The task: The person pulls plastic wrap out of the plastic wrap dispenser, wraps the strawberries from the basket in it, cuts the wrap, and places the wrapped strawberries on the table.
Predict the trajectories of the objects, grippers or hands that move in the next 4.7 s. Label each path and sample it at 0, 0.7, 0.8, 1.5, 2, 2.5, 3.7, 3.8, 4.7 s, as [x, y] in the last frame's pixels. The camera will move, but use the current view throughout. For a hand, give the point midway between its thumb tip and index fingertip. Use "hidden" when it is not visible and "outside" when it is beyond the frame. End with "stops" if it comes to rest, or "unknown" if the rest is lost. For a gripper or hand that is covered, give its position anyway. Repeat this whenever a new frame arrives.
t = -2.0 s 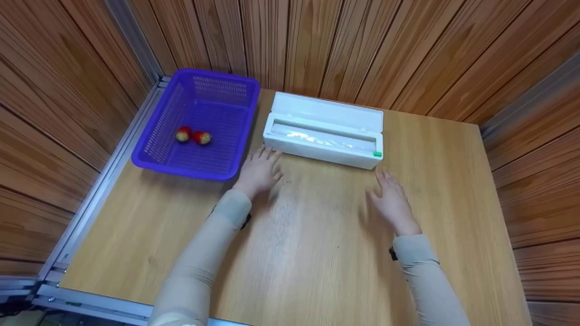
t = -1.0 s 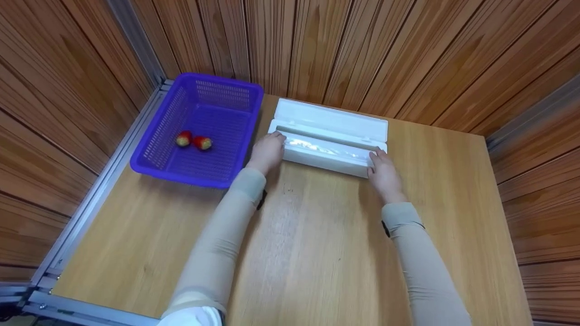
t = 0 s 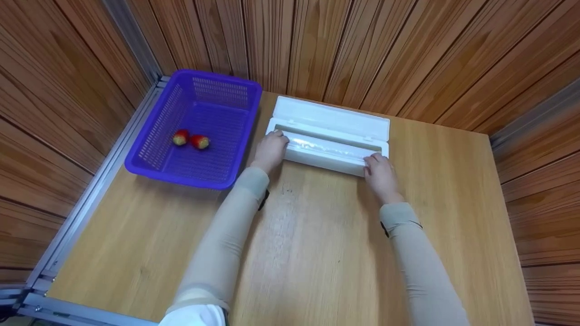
right hand: [369, 164] [370, 161] [370, 161] [370, 159] [368, 158] [365, 159] [364, 158] [365, 158] [370, 150]

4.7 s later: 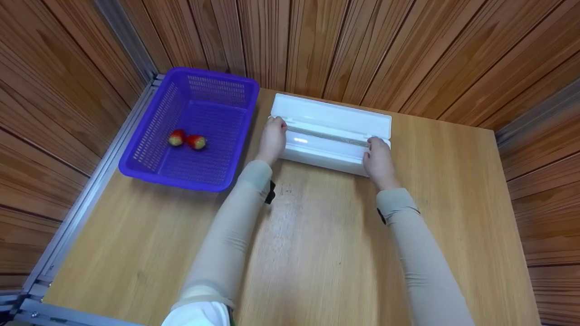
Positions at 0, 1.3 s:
right hand: [371, 149] [381, 139]

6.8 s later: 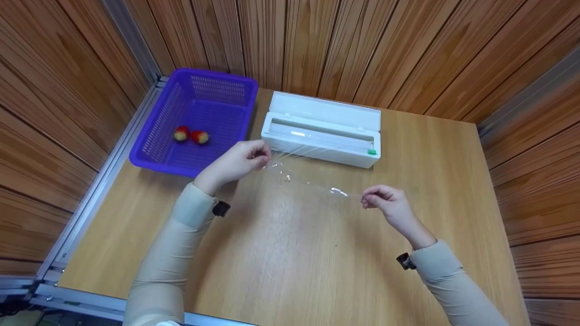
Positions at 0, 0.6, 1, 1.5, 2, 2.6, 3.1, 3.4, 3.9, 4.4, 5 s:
clear plastic wrap sheet: hidden [310, 173] [311, 182] [314, 187] [313, 192] [312, 195] stops

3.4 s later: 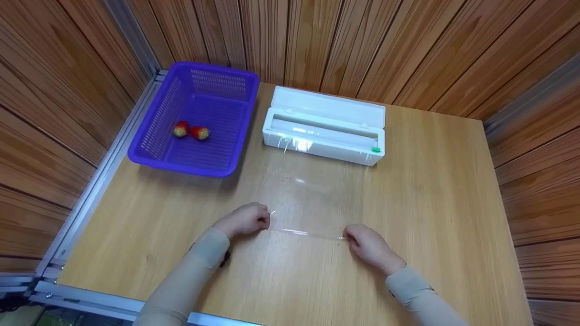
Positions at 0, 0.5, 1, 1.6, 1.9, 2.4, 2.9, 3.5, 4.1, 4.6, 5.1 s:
left hand: [271, 227] [271, 227] [276, 219] [276, 220] [276, 221] [267, 223] [248, 214] [215, 143] [217, 127] [217, 134] [216, 140]
right hand: [352, 240] [349, 241] [350, 244] [336, 221] [333, 220] [336, 224] stops

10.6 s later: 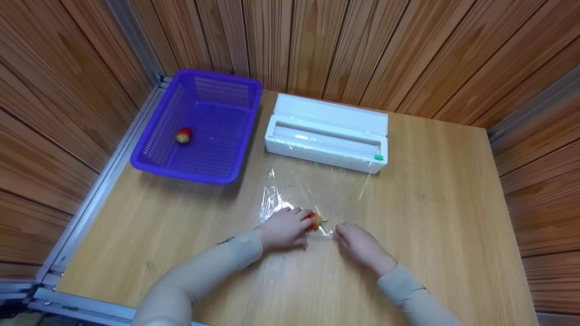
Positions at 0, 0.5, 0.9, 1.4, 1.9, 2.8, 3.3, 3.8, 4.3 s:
clear plastic wrap sheet: [315, 200] [315, 196] [315, 196] [316, 195] [318, 195] [319, 192] [318, 191] [318, 188] [319, 186]
red and yellow strawberry: [313, 221] [312, 221] [313, 222] [313, 222] [314, 221] [313, 217] [312, 214] [314, 209] [314, 204]
left hand: [316, 233] [315, 224] [318, 224] [319, 220] [318, 218] [317, 211] [317, 215] [319, 206] [312, 197]
right hand: [342, 237] [345, 224] [344, 219] [358, 225] [338, 229] [335, 224] [336, 219] [335, 215] [337, 207]

